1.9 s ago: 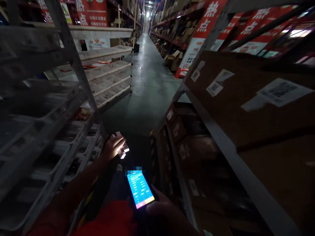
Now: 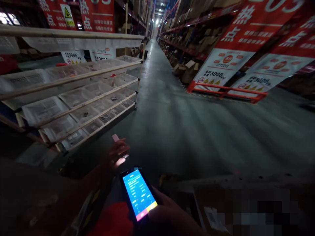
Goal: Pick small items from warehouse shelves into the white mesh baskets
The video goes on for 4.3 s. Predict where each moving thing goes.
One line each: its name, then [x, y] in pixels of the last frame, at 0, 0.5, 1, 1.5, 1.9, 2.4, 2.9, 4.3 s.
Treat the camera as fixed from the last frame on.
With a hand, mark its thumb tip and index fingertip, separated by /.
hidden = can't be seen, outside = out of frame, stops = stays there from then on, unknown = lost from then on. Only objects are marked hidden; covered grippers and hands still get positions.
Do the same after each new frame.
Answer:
handheld barcode scanner: [141, 197] [139, 146] [146, 138] [151, 130] [154, 127] [157, 126] [156, 127] [154, 130]
bunch of slim pink boxes: [120, 147] [125, 116] [132, 109] [137, 109] [138, 107] [138, 108] [137, 108] [137, 110]
left hand: [124, 155]/[129, 148] [129, 122]/[133, 117] [135, 116]/[139, 112] [139, 116]/[143, 113] [140, 114]/[144, 111] [141, 111]/[144, 111] [140, 112]/[142, 111] [141, 119]/[147, 113]
right hand: [149, 214]/[135, 191] [142, 151]/[135, 146] unknown

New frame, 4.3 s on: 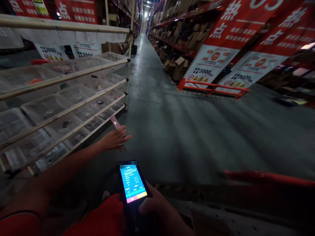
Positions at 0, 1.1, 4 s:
handheld barcode scanner: [134, 190] [164, 202] [131, 128]
bunch of slim pink boxes: [118, 132] [132, 136] [113, 138]
left hand: [124, 143]/[131, 136] [136, 143]/[144, 139] [115, 128]/[116, 132]
right hand: [141, 210]/[130, 187] [172, 214]/[154, 196] [130, 122]/[127, 127]

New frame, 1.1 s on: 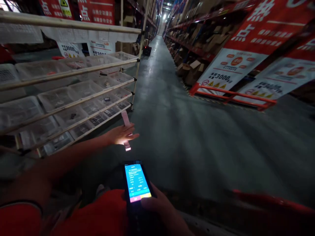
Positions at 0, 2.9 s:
handheld barcode scanner: [138, 189] [127, 123]
bunch of slim pink boxes: [127, 130] [110, 131]
left hand: [130, 137]/[138, 135] [114, 122]/[114, 127]
right hand: [141, 199]/[132, 183] [127, 117]/[124, 122]

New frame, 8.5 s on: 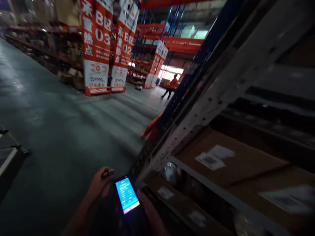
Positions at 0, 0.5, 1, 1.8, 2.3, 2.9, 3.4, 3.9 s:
handheld barcode scanner: [129, 202] outside outside outside outside outside outside outside
bunch of slim pink boxes: [106, 185] [164, 200] [180, 219] [175, 217] [174, 218] [171, 216] [172, 214] [171, 218]
left hand: [113, 177]/[112, 175] [168, 218]/[177, 222] outside outside outside [182, 233]/[187, 233] [182, 232]/[189, 235] [179, 234]/outside
right hand: [136, 189]/[121, 204] outside outside unknown

